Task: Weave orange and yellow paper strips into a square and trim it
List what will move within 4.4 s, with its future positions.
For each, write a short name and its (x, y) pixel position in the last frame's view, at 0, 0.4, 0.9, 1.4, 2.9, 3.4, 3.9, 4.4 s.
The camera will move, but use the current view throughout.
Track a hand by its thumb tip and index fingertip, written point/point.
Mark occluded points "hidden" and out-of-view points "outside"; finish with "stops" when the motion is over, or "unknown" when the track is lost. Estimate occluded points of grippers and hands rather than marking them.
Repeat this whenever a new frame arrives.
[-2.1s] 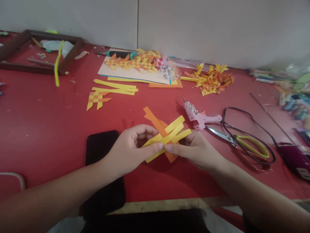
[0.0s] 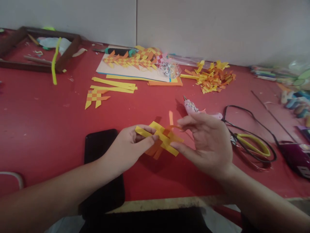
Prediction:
orange and yellow paper strip weave: (160, 138) (161, 137) (159, 131) (158, 131) stops
pink hot glue gun: (195, 111) (195, 111) (199, 116) (228, 112) (204, 142) (204, 143) (205, 144) (210, 141)
left hand: (161, 136)/(157, 135) (159, 134)/(155, 134) (155, 130)/(151, 128) (153, 129)/(153, 127) (154, 129)/(157, 126) (153, 129)/(158, 125) (154, 129)/(157, 126) (154, 129)/(154, 126)

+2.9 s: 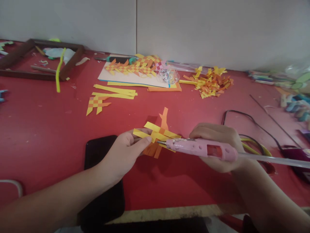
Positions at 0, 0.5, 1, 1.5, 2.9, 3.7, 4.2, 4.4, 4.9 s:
orange and yellow paper strip weave: (157, 136) (157, 137) (157, 137) (156, 136) (157, 138) (162, 146) (164, 150) stops
pink hot glue gun: (203, 149) (203, 150) (205, 151) (209, 148) (194, 119) stops
left hand: (153, 135)/(157, 132) (153, 135)/(157, 131) (153, 136)/(157, 132) (153, 135)/(154, 132) (154, 136)/(151, 135) (161, 147)/(163, 147) (164, 150)/(168, 149) (163, 150)/(166, 146) (162, 148)/(164, 146)
right hand: (197, 146)/(194, 145) (198, 147)/(196, 148) (199, 148)/(199, 147) (201, 145)/(201, 146) (206, 123)/(200, 113) (173, 140)/(176, 143) (178, 146)/(171, 147) (176, 147)/(171, 146) (176, 150)/(167, 146)

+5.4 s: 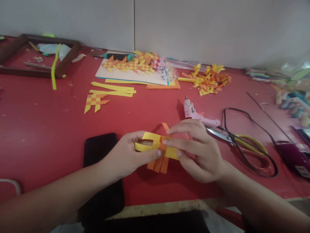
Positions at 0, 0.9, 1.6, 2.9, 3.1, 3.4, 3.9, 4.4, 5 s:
orange and yellow paper strip weave: (160, 146) (163, 143) (162, 144) (161, 143) (161, 144) (162, 145) (163, 146) (164, 146) (163, 157)
left hand: (166, 152)/(163, 144) (163, 147)/(156, 133) (162, 144)/(155, 136) (162, 143)/(157, 136) (162, 145)/(160, 137) (159, 146)/(157, 137) (163, 143)/(158, 141) (162, 145)/(155, 155) (166, 149)/(160, 156)
right hand: (182, 148)/(166, 144) (171, 139)/(171, 141) (169, 142)/(169, 144) (172, 137)/(169, 131) (171, 143)/(167, 142) (173, 142)/(166, 145) (169, 145)/(173, 142) (169, 141)/(173, 136) (168, 150)/(166, 143)

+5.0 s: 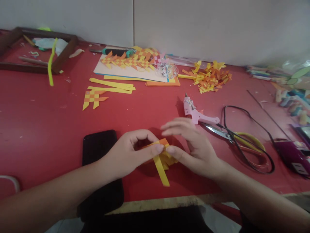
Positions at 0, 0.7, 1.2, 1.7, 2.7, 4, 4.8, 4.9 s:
orange and yellow paper strip weave: (162, 154) (163, 141) (162, 141) (161, 143) (153, 129) (150, 129) (150, 124) (150, 124)
pink hot glue gun: (195, 114) (195, 114) (195, 114) (195, 114) hidden (200, 140) (201, 142) (196, 142)
left hand: (165, 146)/(159, 152) (159, 139)/(158, 132) (168, 149)/(165, 137) (160, 137)/(161, 132) (150, 128)/(144, 128) (152, 129)/(148, 130) (145, 124)/(141, 125) (145, 123)/(140, 125)
right hand: (167, 147)/(166, 139) (171, 142)/(171, 132) (168, 147)/(157, 137) (186, 124)/(181, 114) unknown

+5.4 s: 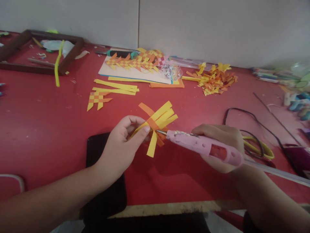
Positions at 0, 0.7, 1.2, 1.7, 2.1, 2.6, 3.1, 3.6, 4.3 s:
orange and yellow paper strip weave: (154, 126) (154, 126) (153, 126) (154, 126) (157, 127) (160, 131) (165, 137) (166, 139) (169, 139)
pink hot glue gun: (205, 146) (205, 145) (204, 145) (214, 112) (198, 115) stops
left hand: (149, 126)/(144, 127) (149, 127)/(144, 127) (149, 126)/(144, 127) (149, 125)/(142, 125) (153, 132)/(144, 123) (160, 139)/(150, 134) (165, 146)/(155, 136) (164, 148)/(155, 138) (163, 140)/(155, 136)
right hand: (196, 146)/(195, 142) (197, 146)/(196, 142) (197, 146)/(196, 143) (209, 121)/(206, 117) (207, 119)/(202, 108) (163, 152)/(180, 152) (167, 151)/(166, 152) (167, 150)/(164, 146) (175, 142)/(172, 132)

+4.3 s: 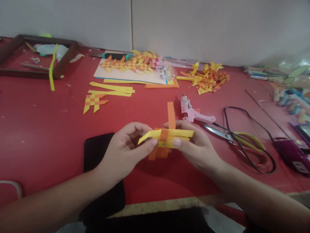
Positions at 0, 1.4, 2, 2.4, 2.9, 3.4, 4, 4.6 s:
orange and yellow paper strip weave: (164, 138) (161, 145) (159, 149) (160, 147) (155, 136) (157, 135) (155, 137) (156, 140)
left hand: (157, 139)/(151, 135) (158, 136)/(155, 144) (159, 142)/(151, 151) (160, 141)/(156, 149) (153, 132)/(149, 131) (158, 140)/(152, 122) (157, 139)/(151, 125) (160, 139)/(151, 124)
right hand: (169, 140)/(167, 131) (169, 142)/(175, 141) (167, 145)/(174, 145) (169, 141)/(174, 143) (163, 147)/(172, 139) (163, 142)/(176, 138) (166, 145)/(177, 141) (166, 144)/(176, 142)

